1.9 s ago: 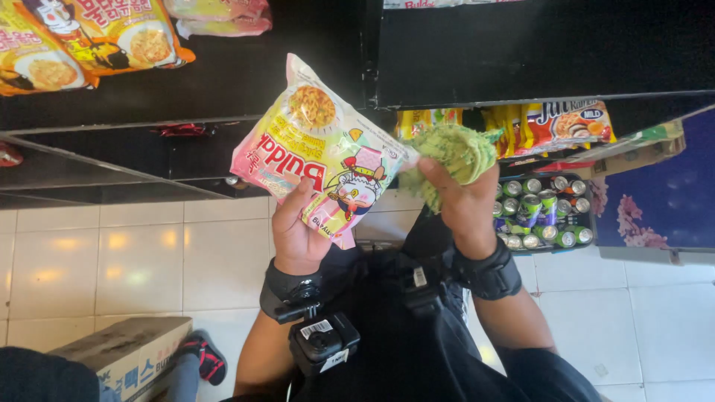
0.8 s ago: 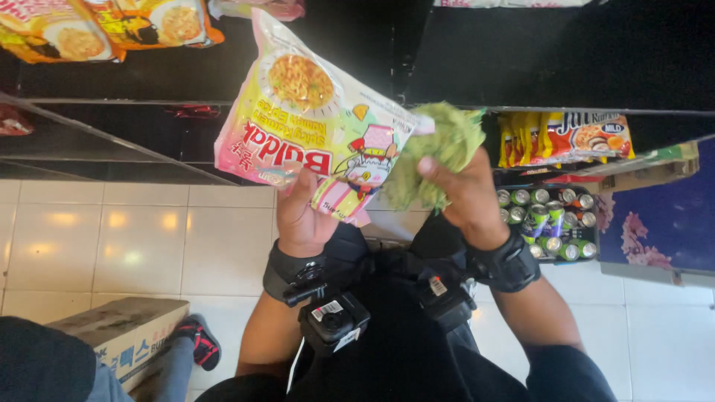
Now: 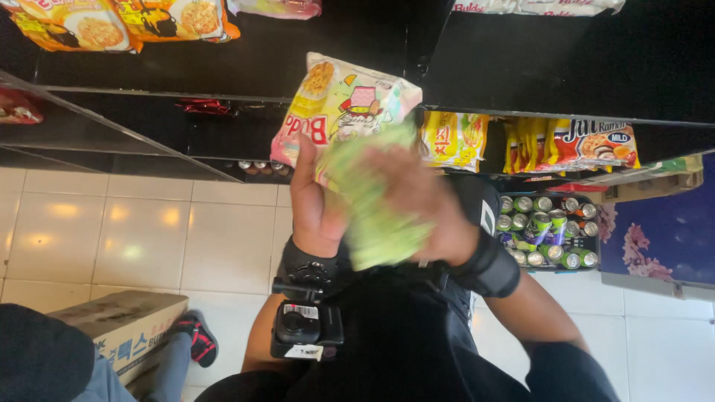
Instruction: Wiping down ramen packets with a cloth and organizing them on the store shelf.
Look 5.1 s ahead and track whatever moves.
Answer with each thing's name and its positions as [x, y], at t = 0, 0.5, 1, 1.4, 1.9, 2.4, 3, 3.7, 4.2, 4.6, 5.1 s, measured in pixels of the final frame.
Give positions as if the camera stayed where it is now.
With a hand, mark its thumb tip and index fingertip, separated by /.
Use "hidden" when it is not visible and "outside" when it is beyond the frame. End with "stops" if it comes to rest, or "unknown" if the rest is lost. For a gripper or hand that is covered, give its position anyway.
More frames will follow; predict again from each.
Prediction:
green cleaning cloth: [374, 201] [343, 213] [409, 177] [360, 206] [378, 264] [385, 264] [383, 237] [409, 225] [373, 143] [426, 211] [339, 150]
pink Buldak ramen packet: [346, 117] [348, 123] [332, 128] [367, 135] [342, 169] [333, 163] [386, 160] [374, 155] [361, 200] [344, 162] [373, 194]
left hand: [291, 140]/[346, 116] [319, 145]/[366, 134] [283, 166]/[331, 112] [341, 179]/[369, 157] [304, 169]/[344, 152] [295, 150]/[341, 120] [366, 180]/[392, 177] [350, 176]/[369, 149] [344, 194]/[359, 152] [316, 167]/[338, 142] [305, 164]/[343, 137]
right hand: [393, 236]/[393, 195] [382, 176]/[390, 132] [423, 209]/[423, 132] [368, 231]/[356, 190] [392, 276]/[369, 255] [407, 266]/[381, 248] [400, 237]/[392, 224] [410, 244]/[390, 214] [396, 181]/[393, 155] [438, 244]/[418, 189] [344, 194]/[343, 135]

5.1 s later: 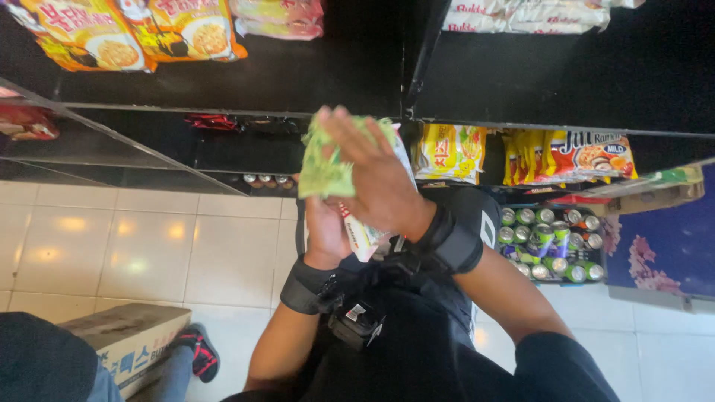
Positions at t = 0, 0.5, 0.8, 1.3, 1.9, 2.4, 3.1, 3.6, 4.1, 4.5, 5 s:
green cleaning cloth: [333, 159] [406, 256] [380, 199] [451, 183] [577, 227] [605, 178] [636, 81] [605, 56] [572, 38] [570, 58] [557, 61]
pink Buldak ramen packet: [369, 201] [344, 172] [332, 162] [377, 191] [530, 194] [516, 182] [530, 72] [543, 30] [515, 15] [501, 36] [502, 52]
left hand: [301, 173]/[338, 147] [299, 171]/[331, 146] [347, 196]/[339, 147] [380, 236]/[368, 163] [505, 211]/[593, 211] [480, 165]/[481, 109] [498, 57]/[478, 60] [499, 54]/[490, 15] [489, 60]/[468, 9] [477, 60]/[454, 25] [470, 103]/[474, 63]
right hand: [339, 201]/[337, 144] [412, 282]/[394, 272] [388, 235]/[382, 180] [438, 219]/[441, 155] [600, 216]/[570, 179] [569, 193]/[577, 154] [605, 89]/[632, 64] [591, 62]/[613, 35] [565, 44]/[570, 25] [575, 60]/[582, 40] [560, 75]/[565, 55]

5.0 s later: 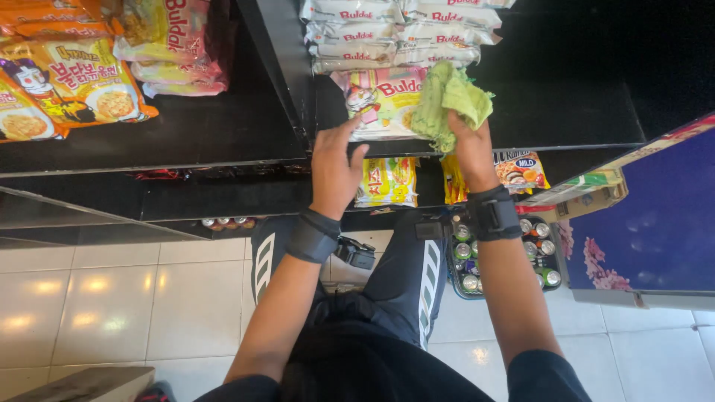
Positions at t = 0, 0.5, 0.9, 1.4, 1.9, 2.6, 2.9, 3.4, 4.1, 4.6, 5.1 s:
green cleaning cloth: [449, 100] [464, 111] [493, 119] [255, 13] [254, 3] [291, 249] [334, 234] [363, 258] [383, 214] [429, 220] [450, 193]
pink Buldak ramen packet: [383, 103] [400, 102] stops
pink Buldak ramen packet: [165, 25] [165, 25] [165, 25] [165, 25] [205, 9] [252, 234] [310, 272] [341, 279] [377, 268] [430, 208] [418, 198]
left hand: [366, 149]/[359, 115] [375, 154]/[358, 114] [304, 182]/[288, 160] [199, 121]/[178, 105] [206, 117]/[191, 103] [178, 224]/[257, 185] [253, 245]/[318, 208] [303, 263]/[350, 230] [291, 325]/[327, 248] [411, 296]/[393, 244] [344, 254]/[331, 219]
right hand: [453, 113]/[457, 94] [468, 121]/[472, 102] [497, 128]/[502, 110] [255, 27]/[262, 9] [247, 14]/[265, 1] [291, 276]/[283, 250] [326, 284]/[340, 225] [340, 321]/[355, 235] [400, 264]/[388, 218] [453, 189]/[436, 180] [434, 173]/[426, 170]

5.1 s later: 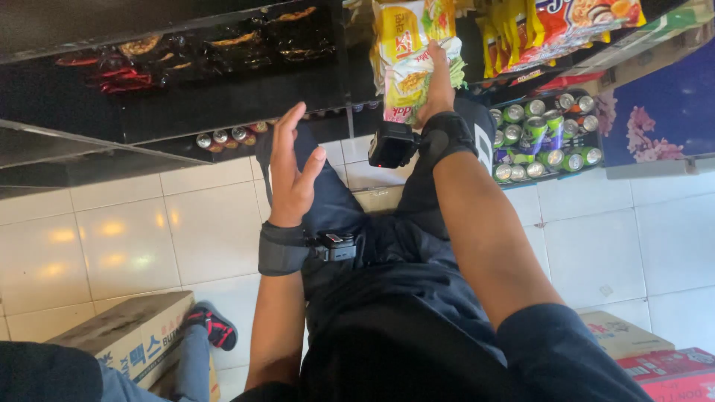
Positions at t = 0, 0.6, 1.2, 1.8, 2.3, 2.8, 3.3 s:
green cleaning cloth: [457, 71] [450, 77] [452, 76] [449, 80] [447, 85] [311, 91] [232, 194]
pink Buldak ramen packet: [416, 80] [406, 83] [409, 82] [406, 85] [405, 98] [302, 149] [277, 181]
left hand: [323, 149]/[300, 104] [372, 162]/[356, 113] [333, 139]/[318, 97] [331, 144]/[326, 116] [338, 155]/[334, 126] [278, 155]/[307, 111] [230, 170]/[271, 139]
right hand: [436, 42]/[424, 46] [430, 46]/[408, 44] [430, 49]/[411, 47] [428, 52]/[410, 50] [424, 65]/[415, 56] [311, 151]/[300, 118] [264, 244]/[239, 201]

